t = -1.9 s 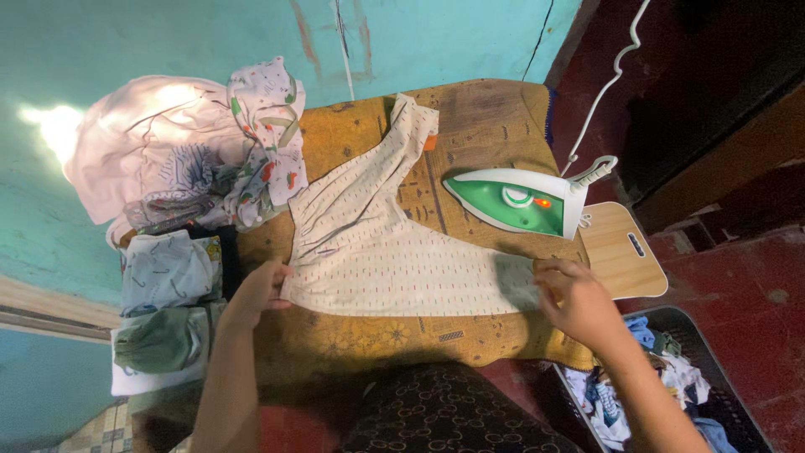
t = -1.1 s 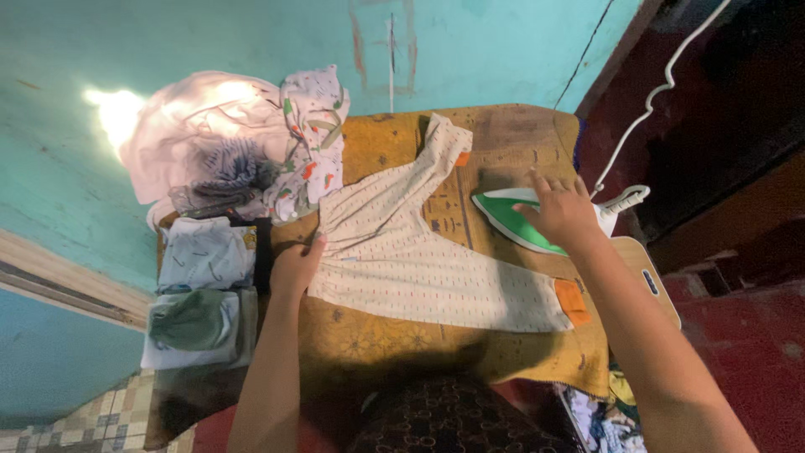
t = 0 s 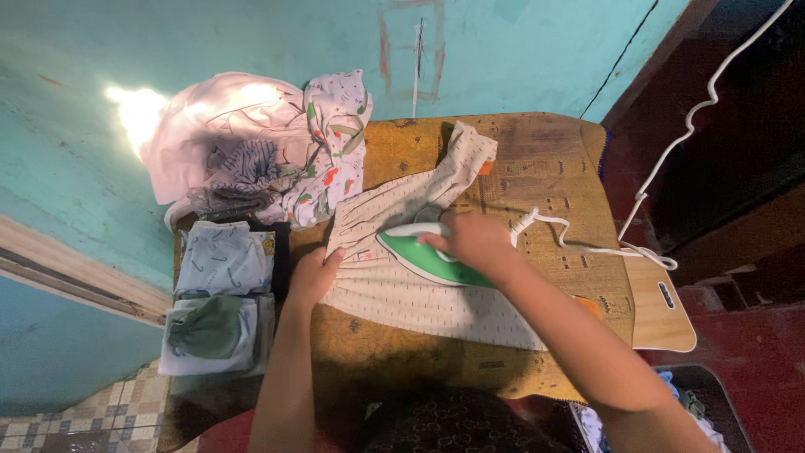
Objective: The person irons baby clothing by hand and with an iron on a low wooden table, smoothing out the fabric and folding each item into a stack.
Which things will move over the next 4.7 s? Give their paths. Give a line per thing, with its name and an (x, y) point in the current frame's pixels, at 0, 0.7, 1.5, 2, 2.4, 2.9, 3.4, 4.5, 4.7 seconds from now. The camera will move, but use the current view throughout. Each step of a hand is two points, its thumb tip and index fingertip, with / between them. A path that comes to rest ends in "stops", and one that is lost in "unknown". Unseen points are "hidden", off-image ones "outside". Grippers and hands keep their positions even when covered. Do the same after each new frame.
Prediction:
cream baby pants with orange cuffs: (396, 271) (391, 250) (408, 226) (407, 253) (406, 250) (407, 261) (425, 264) (428, 290) (431, 288)
green and white iron: (443, 254) (431, 301) (381, 294) (521, 316) (555, 339) (576, 282) (603, 279) stops
left hand: (341, 251)/(336, 257) (330, 261)/(327, 268) (331, 254)/(326, 264) (331, 256)/(327, 266) (328, 258)/(324, 266) (332, 259)/(324, 272) (392, 216)/(396, 205) (375, 281)/(391, 263) (402, 292)/(394, 271)
right hand: (418, 241)/(451, 233) (418, 296)/(447, 278) (373, 294)/(404, 275) (499, 299)/(534, 306) (538, 303)/(575, 319) (551, 261)/(581, 257) (486, 211)/(498, 163) (422, 367)/(410, 343) (431, 369)/(428, 343)

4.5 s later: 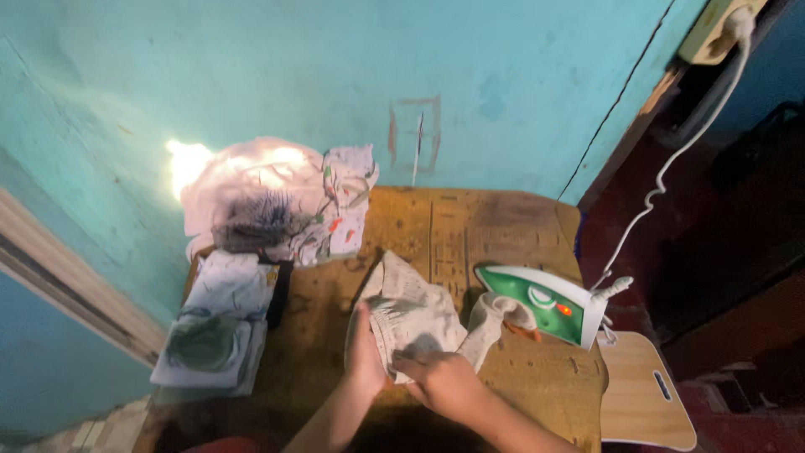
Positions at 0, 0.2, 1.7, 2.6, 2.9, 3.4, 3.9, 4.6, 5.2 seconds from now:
cream baby pants with orange cuffs: (418, 317) (420, 315) (484, 244) (494, 216) (471, 219) (457, 308) (458, 336) (448, 354) (431, 312)
green and white iron: (543, 305) (543, 305) (543, 305) (543, 305) (543, 305) (543, 305) (543, 305) (445, 279) (461, 333)
left hand: (374, 304)/(388, 294) (395, 318)/(390, 301) (379, 284)/(415, 273) (352, 231)/(356, 217) (379, 188)/(385, 187) (385, 291)/(386, 287) (416, 355)/(404, 356) (404, 357)/(401, 361) (394, 355)/(392, 359)
right hand: (406, 384)/(398, 360) (414, 384)/(413, 361) (563, 100)/(594, 96) (624, 101)/(661, 100) (577, 102)/(600, 93) (544, 370)/(534, 348) (533, 304)/(543, 278) (442, 264)/(452, 246) (463, 334)/(472, 307)

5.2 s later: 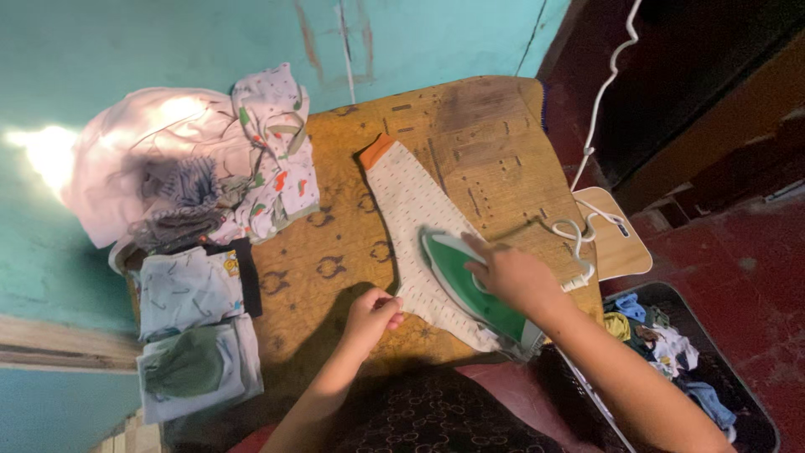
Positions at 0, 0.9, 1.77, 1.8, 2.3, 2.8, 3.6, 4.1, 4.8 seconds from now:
cream baby pants with orange cuffs: (421, 245) (443, 260) (419, 143) (417, 141) (416, 244) (427, 240) (464, 260) (437, 266) (411, 269)
green and white iron: (481, 287) (557, 222) (557, 222) (557, 222) (557, 222) (557, 222) (557, 222) (557, 222) (463, 294)
left hand: (398, 301)/(397, 305) (416, 263)/(407, 258) (364, 168)/(354, 173) (366, 178)/(356, 181) (393, 307)/(384, 306) (399, 277)/(404, 283) (402, 279)/(404, 252) (399, 330)/(394, 301) (362, 331)/(366, 324)
right hand: (467, 266)/(468, 232) (451, 235)/(463, 221) (484, 153)/(477, 129) (484, 164)/(476, 141) (478, 293)/(472, 273) (420, 317)/(422, 261) (522, 244)/(491, 225) (534, 210)/(543, 172) (450, 308)/(468, 278)

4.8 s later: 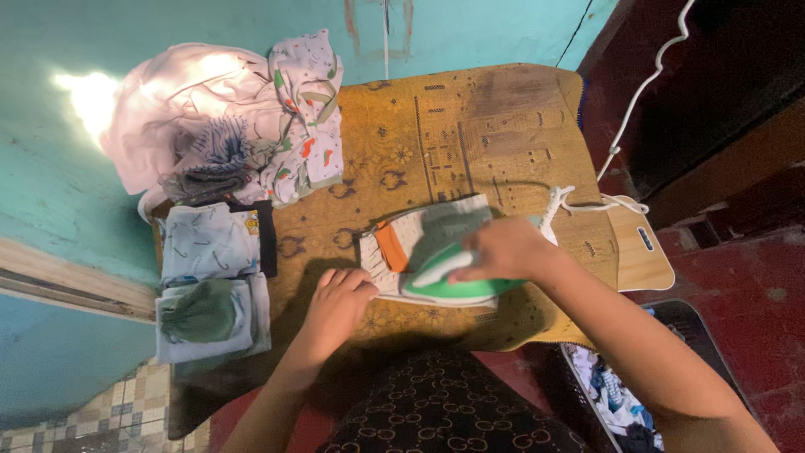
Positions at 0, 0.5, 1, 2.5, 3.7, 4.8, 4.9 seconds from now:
cream baby pants with orange cuffs: (421, 245) (424, 235) (448, 232) (443, 239) (402, 281) (390, 253) (390, 253)
green and white iron: (468, 271) (454, 281) (402, 275) (551, 237) stops
left hand: (366, 298)/(371, 292) (372, 236)/(365, 248) (364, 234)/(363, 246) (386, 264)/(360, 250) (375, 327)/(382, 318) (358, 248)/(353, 241) (358, 248)/(352, 242)
right hand: (454, 287)/(476, 262) (449, 263)/(459, 238) (392, 252)/(396, 221) (392, 304)/(405, 239) (447, 339)/(410, 319) (385, 270)/(387, 238) (388, 272)/(396, 230)

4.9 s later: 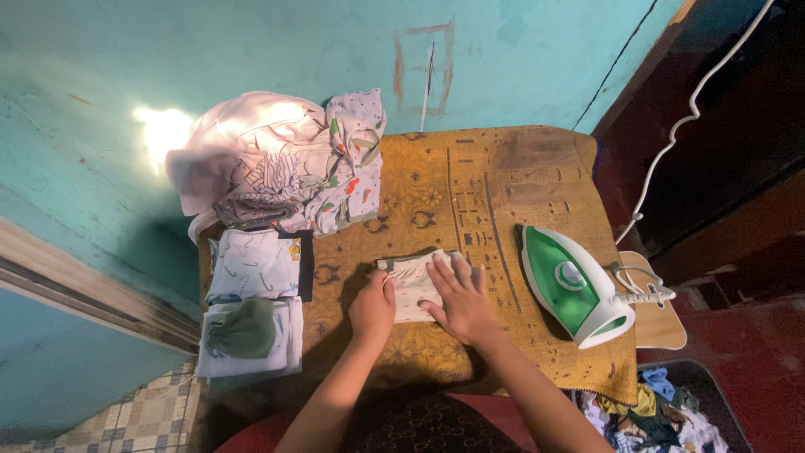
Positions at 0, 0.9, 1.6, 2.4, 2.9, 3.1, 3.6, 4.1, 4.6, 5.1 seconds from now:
cream baby pants with orange cuffs: (421, 287) (419, 282) (416, 289) (429, 290) (365, 288) (360, 294) (372, 293) (357, 277) (373, 301) (278, 307)
green and white iron: (574, 284) (447, 293) (446, 292) (548, 274) stops
left hand: (391, 280)/(384, 275) (384, 319)/(386, 319) (381, 320)/(384, 321) (387, 324)/(393, 326) (380, 369)/(382, 360) (373, 377)/(374, 364) (302, 364)/(272, 323) (312, 356)/(286, 307) (223, 315)/(211, 296) (199, 310)/(260, 312)
right hand: (421, 305)/(430, 265) (421, 299)/(424, 274) (424, 291)/(426, 264) (435, 333)/(417, 336) (388, 280)/(381, 271) (389, 286)/(393, 262) (400, 295)/(409, 261) (368, 324)/(367, 293) (398, 299)/(418, 290) (322, 300)/(321, 264)

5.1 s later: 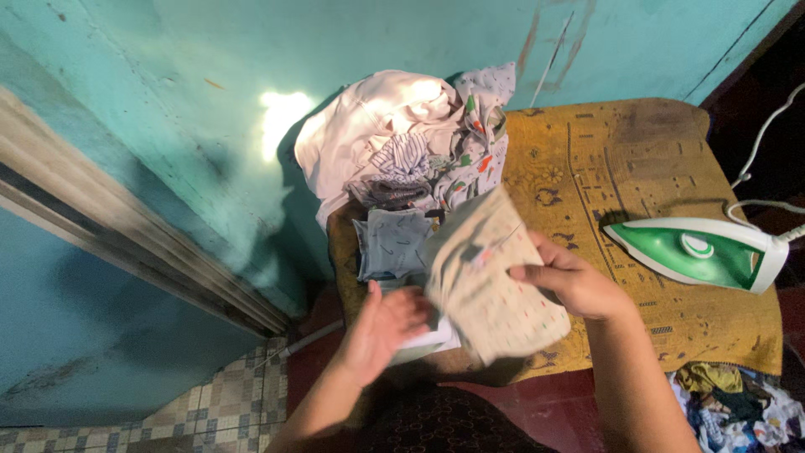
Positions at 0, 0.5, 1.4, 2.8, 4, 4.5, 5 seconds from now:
cream baby pants with orange cuffs: (493, 279) (435, 349) (408, 268) (424, 270) stops
green and white iron: (698, 252) (698, 252) (698, 252) (698, 252) (724, 268) outside outside
white dinosaur-print baby garment: (478, 136) (478, 136) (478, 136) (474, 144) (588, 302) (675, 306) (695, 264)
left hand: (369, 285)/(416, 288) (389, 363)/(398, 328) (388, 255)/(377, 240) (428, 244)/(422, 226) (523, 275)/(507, 262) (644, 236)/(645, 226) (679, 188)/(688, 171)
right hand: (514, 275)/(495, 240) (438, 331)/(432, 323) (430, 273)/(442, 233) (464, 177)/(469, 162) (670, 240)/(670, 228) (660, 258)/(659, 228) (718, 226)/(708, 230)

